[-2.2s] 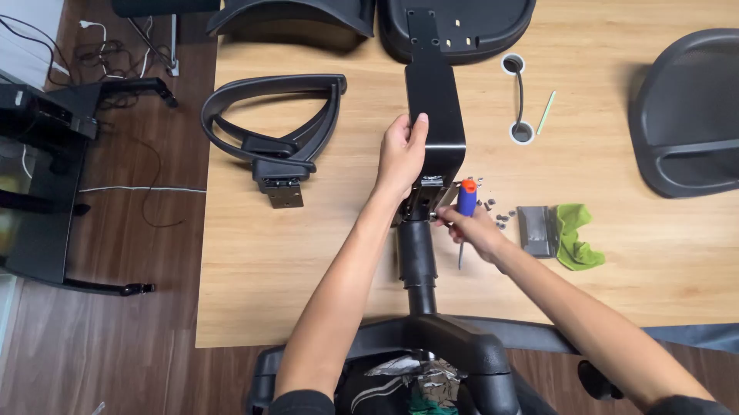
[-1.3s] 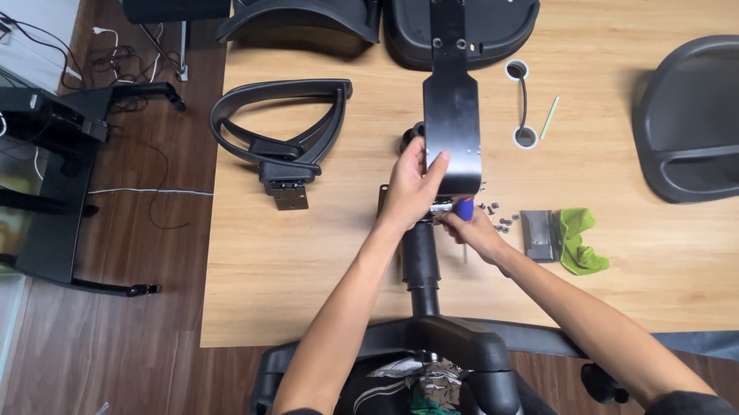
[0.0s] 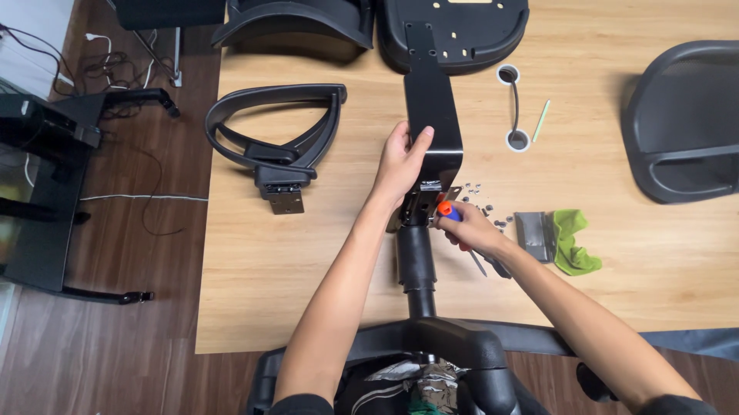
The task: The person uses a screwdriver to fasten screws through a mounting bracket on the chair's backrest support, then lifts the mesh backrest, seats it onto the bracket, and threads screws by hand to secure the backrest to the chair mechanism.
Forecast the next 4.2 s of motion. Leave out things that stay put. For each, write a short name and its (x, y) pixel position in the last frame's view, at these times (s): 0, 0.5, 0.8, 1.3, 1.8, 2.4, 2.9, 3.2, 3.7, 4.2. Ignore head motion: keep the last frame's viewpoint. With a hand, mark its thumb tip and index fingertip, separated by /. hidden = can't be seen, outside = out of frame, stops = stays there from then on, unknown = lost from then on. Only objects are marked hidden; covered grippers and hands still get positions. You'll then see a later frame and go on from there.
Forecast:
blue and orange screwdriver: (454, 218) (472, 212) (450, 174) (368, 156) (366, 199) (374, 185) (376, 185) (376, 184) (354, 146) (432, 113)
black metal backrest support bracket: (434, 115) (434, 113) (432, 112) (432, 112) (445, 112) (449, 121) (441, 125) (433, 115) (428, 113) (438, 112)
left hand: (429, 128)/(431, 123) (428, 149)/(432, 144) (411, 153)/(406, 152) (373, 173)/(366, 166) (390, 217)/(361, 201) (404, 220)/(369, 191) (406, 220)/(372, 192) (405, 220)/(372, 190) (363, 152)/(368, 165) (439, 131)/(447, 141)
right hand: (436, 222)/(438, 224) (469, 181)/(461, 203) (474, 140)/(447, 153) (455, 105)/(478, 84) (450, 122)/(441, 124) (454, 134)/(441, 137) (446, 142)/(438, 145) (438, 124)/(429, 128) (433, 114)/(418, 125) (449, 118)/(446, 130)

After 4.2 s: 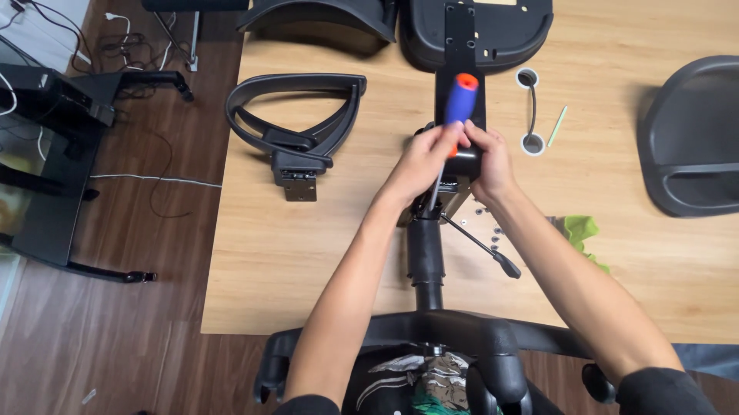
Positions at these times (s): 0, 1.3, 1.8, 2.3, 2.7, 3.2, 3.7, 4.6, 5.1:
blue and orange screwdriver: (456, 115) (494, 231) (485, 224) (464, 220) (459, 226) (462, 220) (464, 215) (457, 217) (459, 218)
black metal backrest support bracket: (462, 115) (453, 112) (447, 111) (452, 114) (441, 112) (444, 111) (440, 107) (442, 109) (433, 106)
left hand: (462, 134)/(468, 144) (455, 147)/(465, 116) (450, 146)/(460, 118) (450, 146)/(462, 120) (444, 144)/(455, 120) (442, 144)/(451, 122) (441, 142)/(451, 121) (442, 141)/(453, 124) (435, 138)/(445, 124)
right hand: (470, 121)/(467, 133) (488, 242)/(488, 228) (478, 234)/(485, 226) (459, 225)/(471, 219) (458, 232)/(466, 225) (454, 229)/(468, 226) (465, 222)/(475, 218) (452, 221)/(459, 212) (455, 225)/(463, 220)

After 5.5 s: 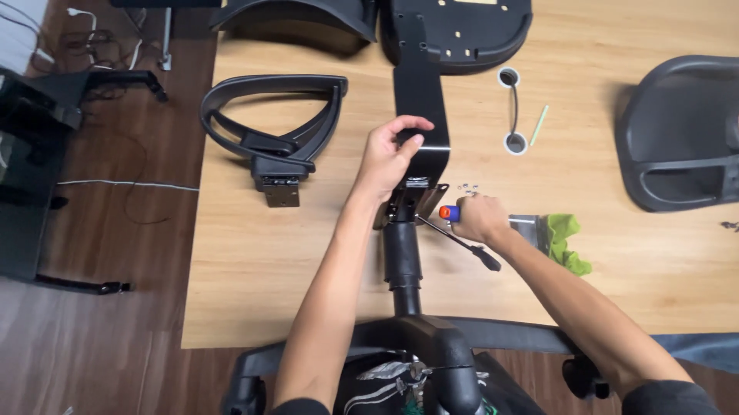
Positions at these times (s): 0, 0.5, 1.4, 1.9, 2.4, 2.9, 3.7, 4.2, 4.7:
blue and orange screwdriver: (461, 214) (441, 220) (437, 221) (456, 217) (439, 220) (452, 218) (481, 208) (468, 206) (485, 219)
left hand: (422, 138)/(431, 125) (425, 138)/(433, 125) (424, 139)/(432, 130) (423, 139)/(429, 134) (425, 142)/(429, 139) (417, 140)/(420, 140) (414, 148)/(398, 111) (384, 216)/(383, 217) (384, 222)/(383, 224)
right hand: (443, 221)/(463, 221) (442, 227)/(452, 223) (437, 227)/(446, 226) (450, 225)/(457, 225) (439, 225)/(440, 219) (450, 226)/(456, 222) (469, 216)/(474, 210) (465, 218)/(471, 211) (471, 227)/(492, 227)

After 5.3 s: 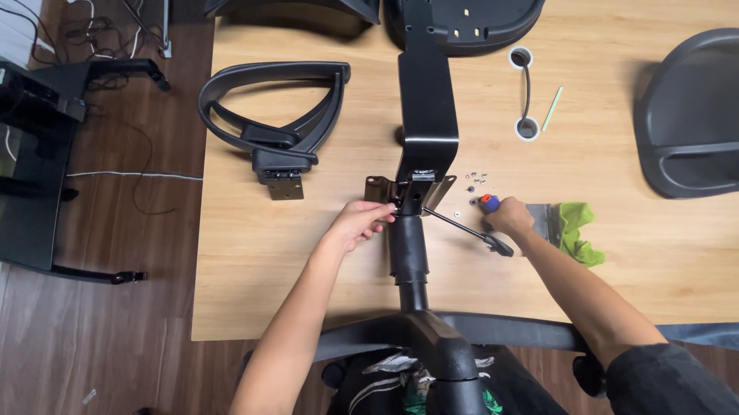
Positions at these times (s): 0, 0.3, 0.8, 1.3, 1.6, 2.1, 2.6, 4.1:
blue and orange screwdriver: (493, 205) (491, 204) (500, 201) (438, 216) (417, 202) (423, 189) (452, 190) (458, 194)
left hand: (391, 209)/(392, 213) (392, 210)/(395, 211) (389, 214)/(391, 211) (409, 215)/(414, 213) (392, 205)/(404, 199) (390, 201)/(388, 197) (393, 197)/(391, 198) (396, 202)/(394, 203)
right hand: (482, 217)/(500, 217) (485, 220)/(497, 216) (495, 218)/(507, 221) (428, 229)/(430, 217) (411, 211)/(408, 197) (410, 197)/(411, 181) (430, 196)/(435, 186) (436, 202)/(440, 198)

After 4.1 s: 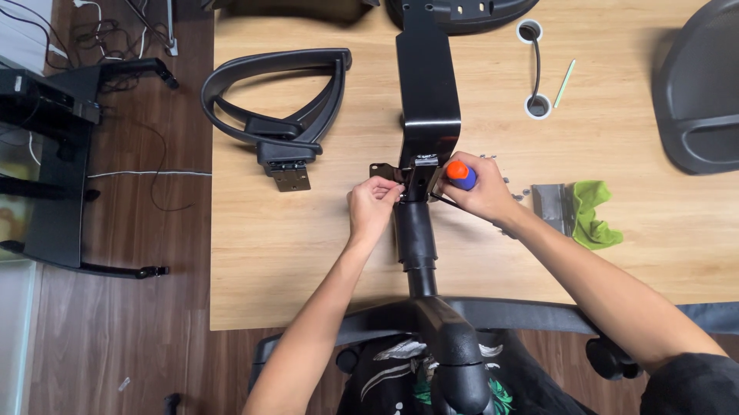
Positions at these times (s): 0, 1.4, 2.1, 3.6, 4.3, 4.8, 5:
blue and orange screwdriver: (463, 176) (463, 177) (462, 180) (443, 200) stops
left hand: (400, 187)/(398, 188) (404, 184)/(402, 192) (338, 212)/(344, 206) (399, 187)/(400, 186) stops
right hand: (440, 186)/(444, 181) (442, 187)/(447, 181) (441, 189)/(441, 181) (428, 210)/(429, 202) stops

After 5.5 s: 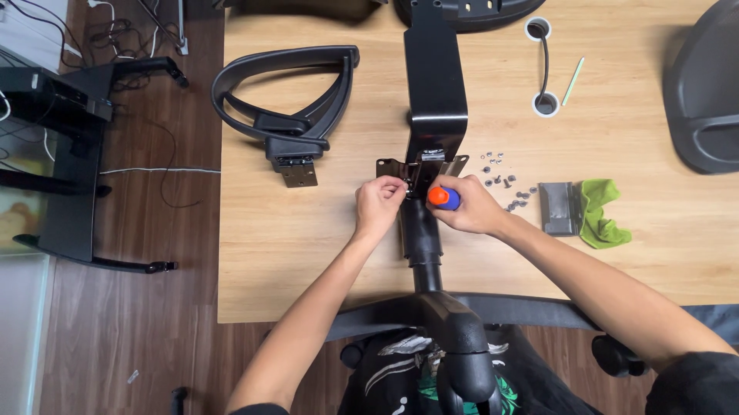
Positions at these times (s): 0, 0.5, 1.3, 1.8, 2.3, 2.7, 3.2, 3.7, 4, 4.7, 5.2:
blue and orange screwdriver: (446, 199) (441, 195) (462, 193) (486, 161) (482, 109) (502, 147) (509, 192) (511, 208) (509, 189) (504, 147) (503, 146)
black metal backrest support bracket: (435, 75) (435, 75) (435, 75) (435, 75) (435, 70) (456, 102) (471, 152) (472, 175) (468, 148) (455, 112) (455, 111)
left hand: (405, 184)/(404, 184) (406, 185)/(405, 185) (402, 192)/(400, 192) (397, 185)/(395, 184) (387, 158)/(383, 158) (393, 189)/(393, 187) (407, 185)/(406, 183) (409, 184)/(408, 182) (408, 186)/(408, 182) (403, 186)/(408, 172) (406, 179)/(404, 174)
right hand: (431, 209)/(433, 201) (431, 201)/(425, 179) (447, 203)/(451, 195) (471, 173)/(467, 166) (451, 108)/(461, 105) (468, 159)/(473, 149) (478, 214)/(490, 212) (477, 231)/(490, 230) (475, 211)/(489, 214) (473, 166)/(487, 158) (471, 163)/(483, 154)

